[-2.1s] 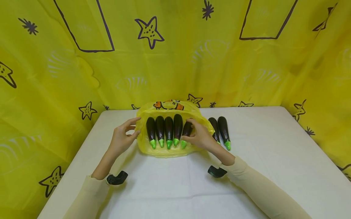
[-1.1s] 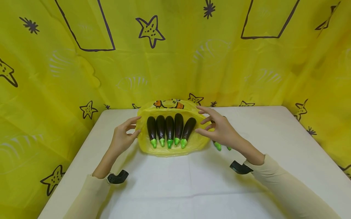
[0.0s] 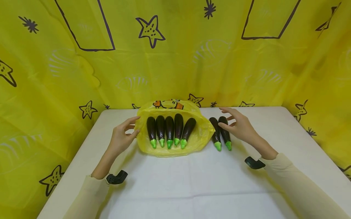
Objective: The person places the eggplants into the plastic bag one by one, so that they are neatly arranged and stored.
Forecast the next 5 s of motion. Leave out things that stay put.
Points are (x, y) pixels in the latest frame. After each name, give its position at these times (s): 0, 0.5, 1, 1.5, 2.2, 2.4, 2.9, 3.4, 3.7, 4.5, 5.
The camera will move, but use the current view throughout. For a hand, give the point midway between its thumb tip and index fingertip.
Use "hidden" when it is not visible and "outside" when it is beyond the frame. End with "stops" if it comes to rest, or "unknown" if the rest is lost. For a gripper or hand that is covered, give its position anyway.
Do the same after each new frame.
dark purple eggplant with green stem: (225, 132) (225, 132) (225, 131) (225, 132) (225, 131) (226, 129) (227, 123) (217, 125) (206, 129) (175, 136) (162, 132)
right hand: (223, 116) (227, 121) (227, 125) (227, 126) (228, 125) (229, 123) (231, 117) (221, 120) (210, 123) (178, 130) (165, 126)

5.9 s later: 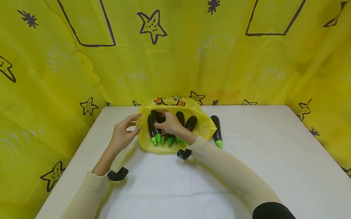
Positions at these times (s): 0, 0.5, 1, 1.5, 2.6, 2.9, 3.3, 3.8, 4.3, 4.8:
right hand: (157, 117) (156, 117) (156, 117) (157, 118) (159, 126) (163, 130) (174, 130) (202, 119) (218, 116) (222, 118)

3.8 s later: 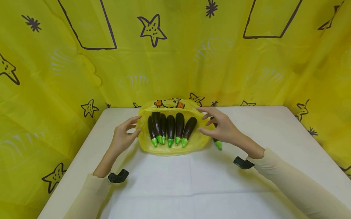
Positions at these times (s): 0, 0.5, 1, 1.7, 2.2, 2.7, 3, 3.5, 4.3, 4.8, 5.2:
dark purple eggplant with green stem: (217, 132) (217, 132) (217, 132) (216, 131) (217, 131) (217, 131) (218, 130) (224, 124) (222, 126) (211, 130) (198, 132)
right hand: (201, 120) (217, 116) (221, 118) (218, 127) (218, 128) (220, 127) (221, 126) (229, 121) (227, 123) (216, 127) (201, 131)

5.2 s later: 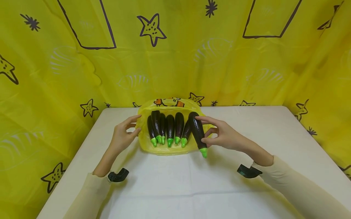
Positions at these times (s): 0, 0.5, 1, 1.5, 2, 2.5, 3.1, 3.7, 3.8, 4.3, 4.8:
dark purple eggplant with green stem: (197, 132) (181, 133) (172, 129) (167, 126) stops
right hand: (201, 131) (184, 131) (174, 124) (169, 121) (168, 119) (167, 119) (166, 119) (166, 119) (166, 119) (169, 121) (172, 124)

